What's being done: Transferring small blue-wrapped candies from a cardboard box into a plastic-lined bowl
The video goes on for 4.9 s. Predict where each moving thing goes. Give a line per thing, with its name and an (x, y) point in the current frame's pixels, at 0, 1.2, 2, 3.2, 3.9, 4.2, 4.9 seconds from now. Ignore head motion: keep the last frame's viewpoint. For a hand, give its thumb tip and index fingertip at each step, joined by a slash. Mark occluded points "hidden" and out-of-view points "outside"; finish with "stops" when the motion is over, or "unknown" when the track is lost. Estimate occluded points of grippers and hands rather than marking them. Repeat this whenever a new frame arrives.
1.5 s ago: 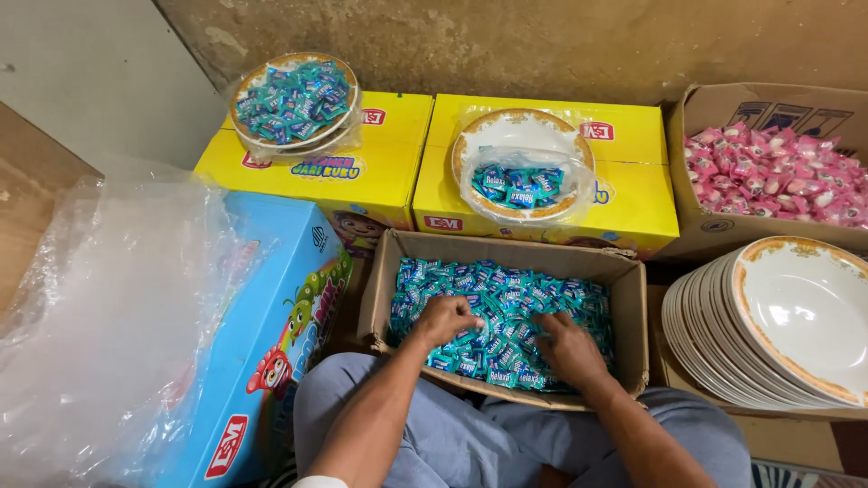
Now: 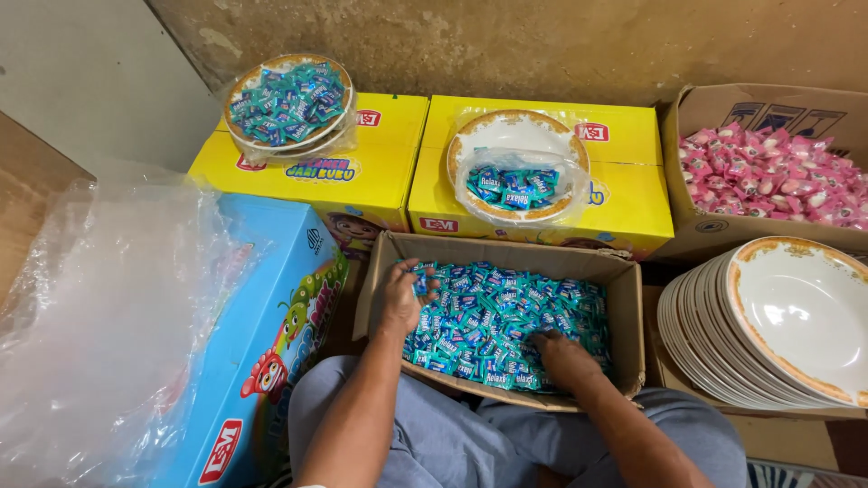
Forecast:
handful of blue-wrapped candies: (420, 286) (448, 305) (513, 178) hidden hidden hidden hidden
handful of blue-wrapped candies: (545, 340) (581, 325) (545, 179) hidden hidden hidden hidden
handful of blue-wrapped candies: hidden hidden hidden hidden (479, 326) (471, 326) (438, 286)
handful of blue-wrapped candies: hidden hidden hidden hidden (550, 321) (551, 325) (538, 348)
left hand: (416, 276)/(415, 263) (451, 280)/(450, 285) (496, 111)/(493, 128) (451, 294)/(442, 299) (470, 350)/(487, 344) (471, 327)/(469, 332) (455, 281)/(440, 283)
right hand: (551, 351)/(534, 342) (583, 311)/(575, 305) (572, 132)/(556, 153) (549, 338)/(545, 315) (552, 331)/(544, 314) (557, 331)/(547, 321) (540, 355)/(543, 354)

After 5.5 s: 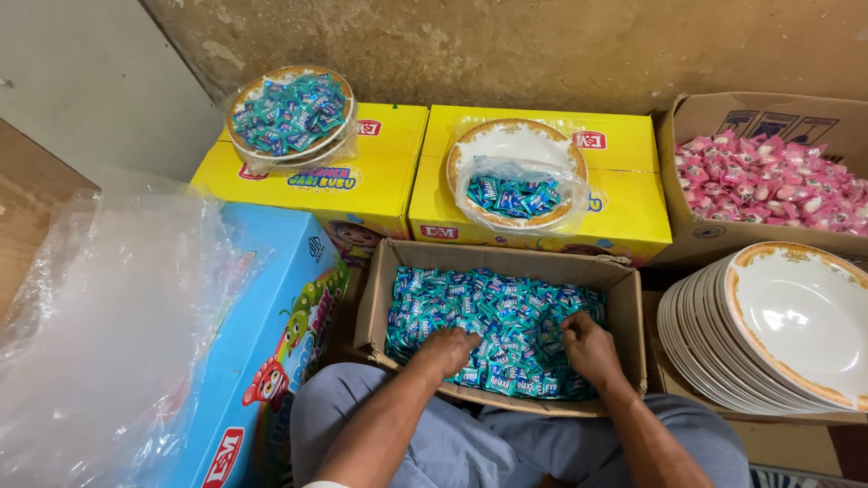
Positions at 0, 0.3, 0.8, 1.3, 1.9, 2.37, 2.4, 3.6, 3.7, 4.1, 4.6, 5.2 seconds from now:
handful of blue-wrapped candies: (471, 333) (465, 340) (448, 304) (440, 287) (482, 237) (503, 189) (506, 186) hidden hidden hidden hidden hidden
handful of blue-wrapped candies: (570, 332) (567, 332) (549, 347) (568, 330) (547, 262) (539, 187) (541, 185) hidden hidden hidden hidden hidden
handful of blue-wrapped candies: hidden hidden hidden hidden hidden hidden hidden hidden hidden (453, 300) (452, 306) (476, 327)
handful of blue-wrapped candies: hidden hidden hidden hidden hidden hidden hidden hidden hidden hidden (532, 339) (561, 325)
left hand: (461, 347)/(482, 345) (458, 351)/(468, 350) (462, 296)/(458, 303) (421, 263)/(443, 271) (458, 206)/(479, 214) (481, 122)/(491, 127) (481, 123)/(491, 126) (504, 342)/(508, 333) (489, 351)/(495, 347) (461, 293)/(451, 302) (464, 311)/(458, 306) (481, 330)/(468, 330)
right hand: (567, 333)/(561, 328) (564, 332)/(559, 325) (556, 354)/(549, 352) (575, 322)/(578, 313) (548, 232)/(549, 238) (597, 115)/(558, 153) (599, 113)/(558, 152) (546, 322)/(542, 321) (542, 325)/(539, 323) (528, 344)/(513, 318) (515, 348)/(537, 346) (556, 312)/(567, 316)

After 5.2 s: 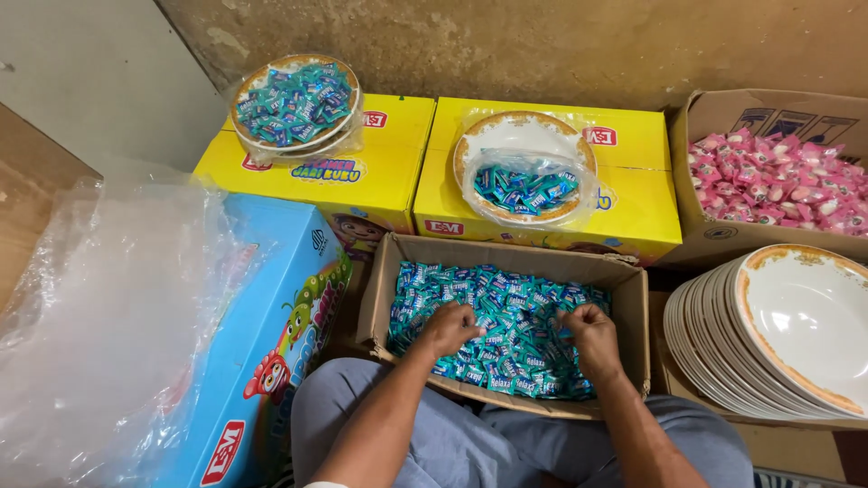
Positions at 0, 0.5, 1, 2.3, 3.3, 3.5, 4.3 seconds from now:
handful of blue-wrapped candies: (477, 327) (454, 297) (454, 300) (442, 291) (476, 272) (495, 210) hidden
handful of blue-wrapped candies: (563, 325) (536, 348) (532, 337) (546, 347) (576, 285) (562, 227) hidden
left hand: (482, 330)/(469, 329) (447, 285)/(456, 284) (448, 300)/(457, 289) (460, 297)/(459, 279) (439, 245)/(472, 250) (462, 178)/(486, 189) (449, 147)/(466, 148)
right hand: (558, 313)/(570, 317) (539, 356)/(533, 351) (538, 341)/(527, 330) (553, 346)/(547, 346) (641, 263)/(579, 251) (623, 199)/(571, 196) (508, 206)/(497, 204)

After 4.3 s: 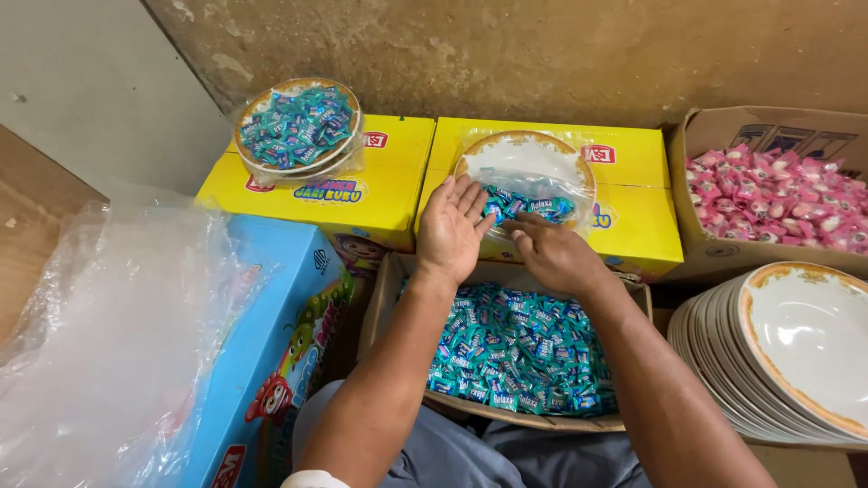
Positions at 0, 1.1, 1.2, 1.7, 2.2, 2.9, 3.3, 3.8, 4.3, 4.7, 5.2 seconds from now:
handful of blue-wrapped candies: hidden hidden hidden hidden hidden (462, 326) (445, 314) (440, 320) (470, 355) (464, 335) (447, 318)
handful of blue-wrapped candies: hidden hidden hidden hidden hidden hidden (543, 370) (540, 372) (582, 351) (557, 369) (549, 371)
left hand: (448, 176)/(466, 174) (476, 352)/(478, 358) (475, 354)/(474, 358) (475, 325)/(447, 325) (449, 324)/(458, 299) (470, 323)/(473, 324) (441, 303)/(445, 304) (435, 293)/(442, 300) (466, 368)/(470, 367) (466, 325)/(469, 325) (430, 288)/(453, 301)
right hand: (508, 233)/(498, 229) (553, 353)/(552, 348) (545, 356)/(547, 352) (565, 366)/(565, 369) (555, 358)/(541, 354) (555, 362)/(547, 336) (552, 378)/(541, 381) (543, 383)/(535, 372) (588, 329)/(578, 337) (556, 367)/(556, 365) (561, 375)/(551, 372)

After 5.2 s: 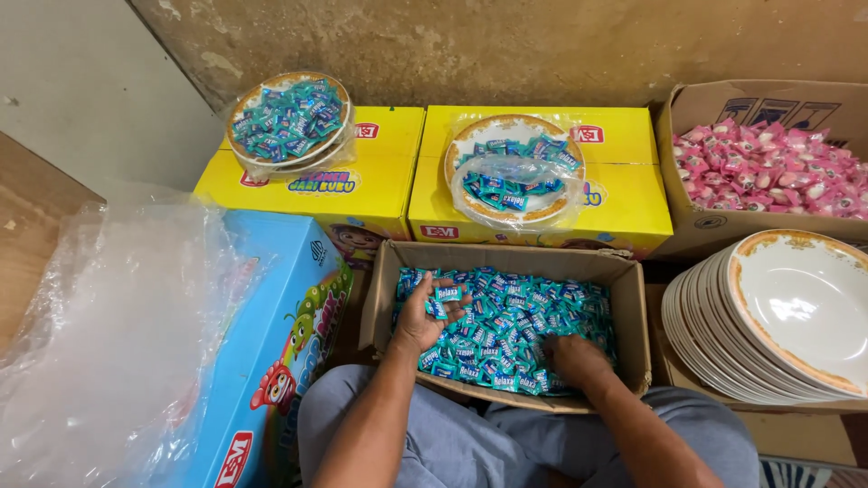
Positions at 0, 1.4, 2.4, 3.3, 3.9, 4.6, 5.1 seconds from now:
handful of blue-wrapped candies: (443, 300) (452, 308) (498, 184) hidden hidden hidden hidden
handful of blue-wrapped candies: (547, 350) (584, 326) (537, 185) hidden hidden hidden hidden
handful of blue-wrapped candies: hidden hidden hidden hidden (451, 294) (475, 336) (461, 305)
left hand: (426, 271)/(449, 283) (443, 275)/(461, 290) (466, 133)/(470, 153) (477, 343)/(476, 351) (460, 301)/(458, 281) (469, 352)/(478, 351) (457, 302)/(466, 306)
right hand: (558, 353)/(548, 351) (581, 321)/(595, 322) (602, 151)/(568, 165) (539, 344)/(536, 339) (553, 351)/(547, 351) (562, 324)/(556, 319) (574, 347)/(572, 353)

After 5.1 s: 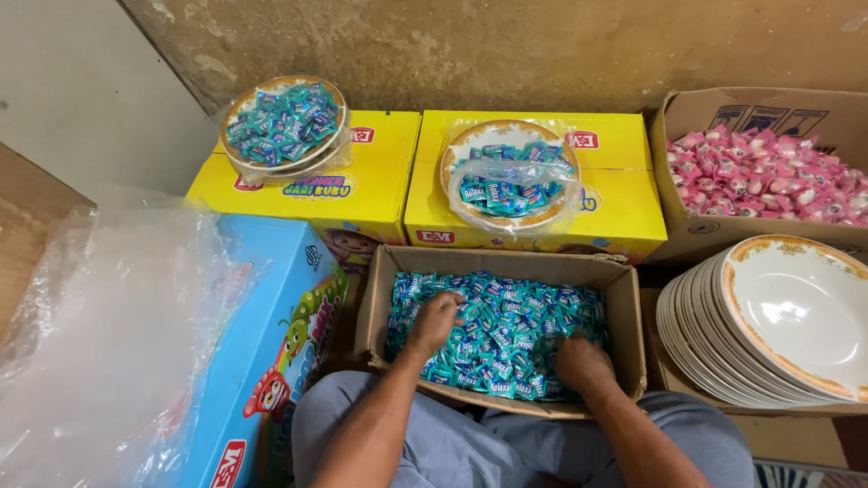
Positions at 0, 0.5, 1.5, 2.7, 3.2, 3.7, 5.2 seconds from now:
handful of blue-wrapped candies: (456, 309) (430, 289) (457, 330) (435, 306) (471, 281) (500, 187) hidden
handful of blue-wrapped candies: (563, 344) (549, 345) (583, 330) (584, 329) (570, 295) (531, 183) hidden
left hand: (451, 307)/(461, 311) (428, 289)/(426, 292) (468, 339)/(467, 340) (428, 275)/(441, 280) (448, 250)/(471, 254) (485, 140)/(482, 142) (452, 296)/(439, 280)
right hand: (568, 351)/(566, 357) (540, 346)/(541, 345) (610, 298)/(579, 306) (585, 303)/(578, 296) (628, 263)/(568, 262) (592, 132)/(550, 154) (538, 370)/(499, 347)

